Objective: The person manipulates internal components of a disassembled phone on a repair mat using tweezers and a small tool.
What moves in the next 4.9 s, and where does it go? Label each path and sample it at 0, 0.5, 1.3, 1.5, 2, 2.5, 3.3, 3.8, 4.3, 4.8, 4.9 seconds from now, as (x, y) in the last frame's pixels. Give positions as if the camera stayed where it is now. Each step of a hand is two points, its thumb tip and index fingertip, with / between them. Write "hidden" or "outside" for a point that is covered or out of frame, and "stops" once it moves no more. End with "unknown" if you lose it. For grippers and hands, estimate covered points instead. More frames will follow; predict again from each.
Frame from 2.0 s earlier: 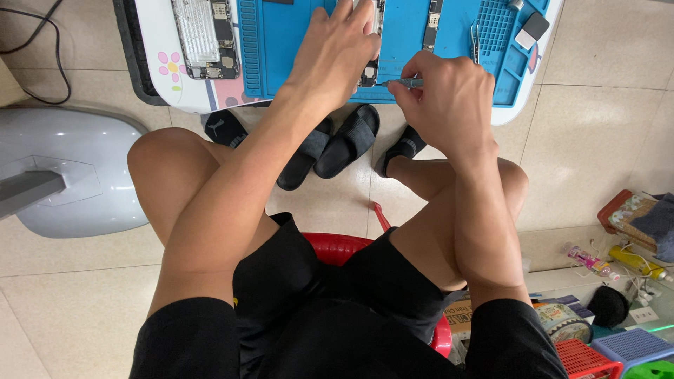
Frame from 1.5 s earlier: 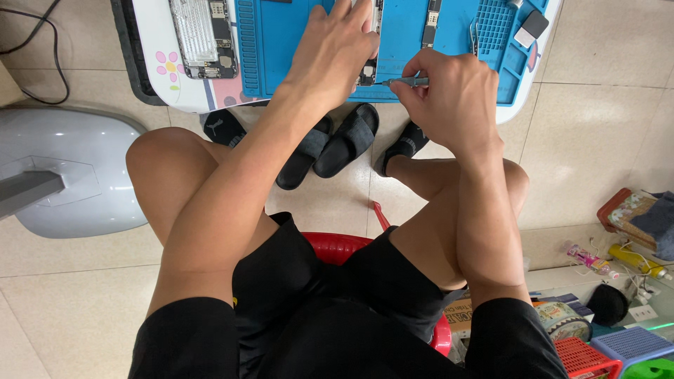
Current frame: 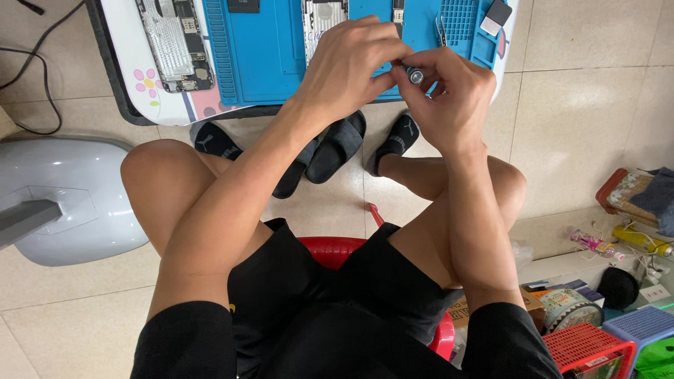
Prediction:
small blue precision screwdriver: (413, 74) (379, 54) (387, 64) (390, 66) (391, 64) (394, 63) hidden hidden (389, 60) stops
curved metal tweezers: (440, 32) (440, 32) (440, 50) (439, 51) (444, 46) (458, 49) (463, 78) (443, 85) (434, 83) stops
left hand: (400, 70)/(402, 64) (393, 56)/(394, 45) (386, 70)/(390, 63) (383, 67)/(383, 70) (383, 60)/(385, 64) (386, 59)/(392, 60) (390, 60)/(397, 62) (389, 55)/(389, 61) (384, 54)/(382, 68) (386, 54)/(385, 62) (387, 55)/(385, 62)
right hand: (399, 67)/(407, 68) (477, 84)/(474, 82) (441, 72)/(449, 78) (437, 72)/(447, 79) (450, 71)/(451, 79) (479, 64)/(476, 68) (468, 70)/(454, 70) (445, 81)/(435, 72) (436, 79)/(423, 73) stops

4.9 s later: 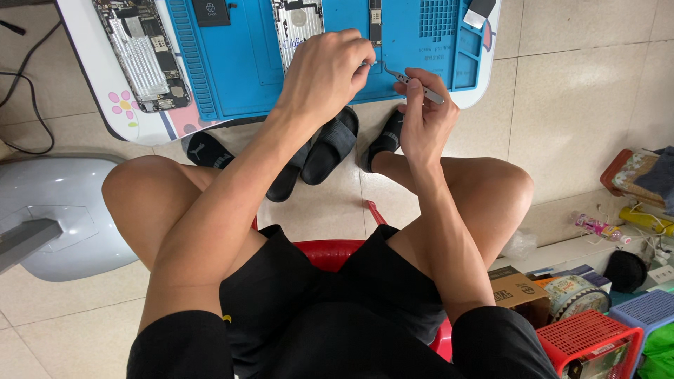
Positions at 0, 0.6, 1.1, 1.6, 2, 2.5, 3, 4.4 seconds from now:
left hand: (364, 60)/(362, 68) (360, 60)/(361, 68) (372, 63)/(369, 55) (373, 63)/(351, 72) (370, 64)/(349, 73) (371, 64)/(349, 73) (370, 63)/(348, 73) (372, 51)/(357, 59)
right hand: (418, 81)/(406, 75) (420, 83)/(410, 72) (421, 89)/(416, 87) (414, 79)/(413, 72) (415, 76)/(411, 72) (412, 76)/(406, 72) stops

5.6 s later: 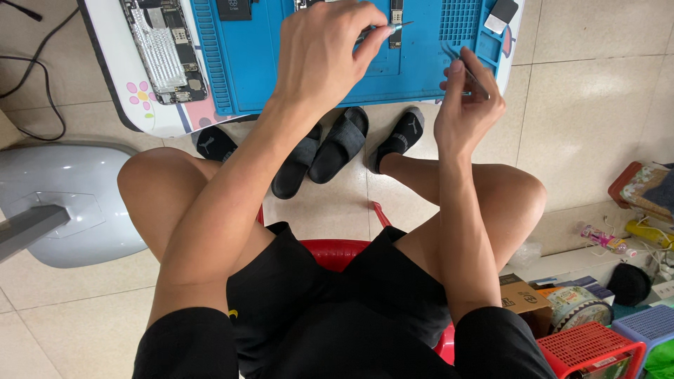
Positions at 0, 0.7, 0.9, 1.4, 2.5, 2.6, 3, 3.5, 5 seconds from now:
small blue precision screwdriver: (377, 29) (350, 15) (345, 17) outside outside outside outside outside hidden
curved metal tweezers: (465, 69) (461, 39) (452, 31) (451, 24) (452, 46) stops
left hand: (389, 24)/(376, 33) outside outside/(335, 10) outside (309, 49)/(301, 5) (305, 63)/(298, 0) (299, 93)/(295, 3) (301, 95)/(297, 3) (301, 92)/(302, 11)
right hand: (459, 64)/(461, 51) (460, 44)/(463, 28) (453, 46)/(454, 32) (452, 37)/(450, 24) outside outside outside outside outside

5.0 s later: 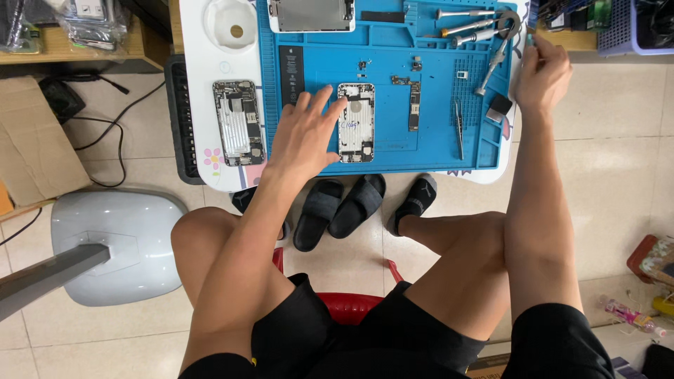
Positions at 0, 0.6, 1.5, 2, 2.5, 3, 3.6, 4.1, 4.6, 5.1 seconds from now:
curved metal tweezers: (458, 127) (458, 127) (458, 127) (458, 127) (458, 124) (455, 119) (451, 133) (459, 126) (405, 122) (396, 119)
left hand: (334, 157)/(341, 99) (336, 161)/(343, 101) (337, 161)/(344, 100) (337, 159)/(345, 100) (335, 158)/(347, 101) (335, 160)/(342, 107) (344, 160)/(335, 114) (352, 157)/(335, 115) stops
right hand: (533, 51)/(529, 39) (529, 57)/(523, 45) (527, 59)/(518, 45) (551, 68)/(538, 64) (445, 141)/(447, 143) (456, 137)/(461, 135) (452, 140)/(449, 134) (448, 117)/(432, 122) (387, 122)/(386, 128) (388, 113)/(375, 126)

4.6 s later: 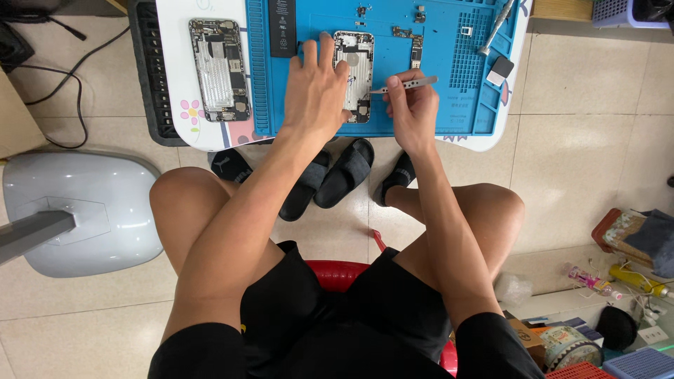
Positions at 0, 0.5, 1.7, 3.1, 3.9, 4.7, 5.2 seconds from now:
curved metal tweezers: (406, 84) (397, 80) (414, 81) (478, 81) (448, 106) (443, 105) (435, 110)
small black phone speaker module: (362, 109) (362, 109) (367, 108) (422, 101) (401, 60) (405, 67) (406, 71)
left hand: (350, 116)/(336, 70) (349, 116)/(335, 70) (349, 115)/(331, 69) (414, 102)/(419, 96) (394, 61)/(396, 59) (399, 70)/(401, 67) (396, 75)/(401, 68)
right hand: (392, 80)/(389, 88) (394, 69)/(378, 85) (411, 70)/(392, 84) (491, 70)/(460, 82) (441, 102)/(435, 100) (434, 97)/(429, 99) (422, 103)/(420, 104)

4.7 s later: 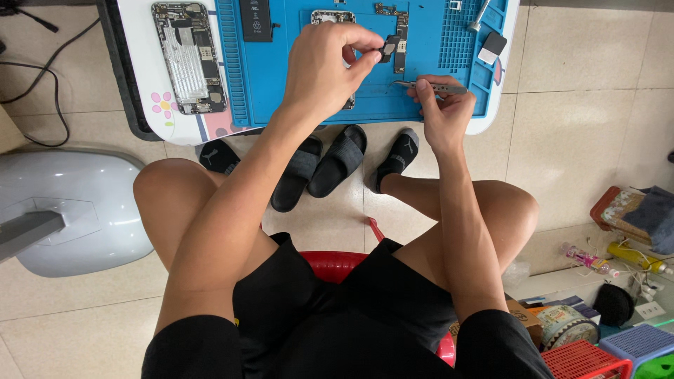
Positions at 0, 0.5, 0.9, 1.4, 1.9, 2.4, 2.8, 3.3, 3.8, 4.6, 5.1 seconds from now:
small black phone speaker module: (389, 48) (390, 53) (390, 54) (390, 55) (391, 56) (391, 57) (389, 57) (390, 56) (390, 57) stops
right hand: (420, 80)/(416, 82) (408, 87)/(405, 88) (409, 88)/(406, 88) (419, 81)/(414, 79) (417, 81)/(413, 80) (420, 74)/(419, 80) (414, 71)/(411, 80) (412, 74)/(412, 78) (407, 79)/(405, 80) (409, 82)/(407, 80) (418, 80)/(415, 77)

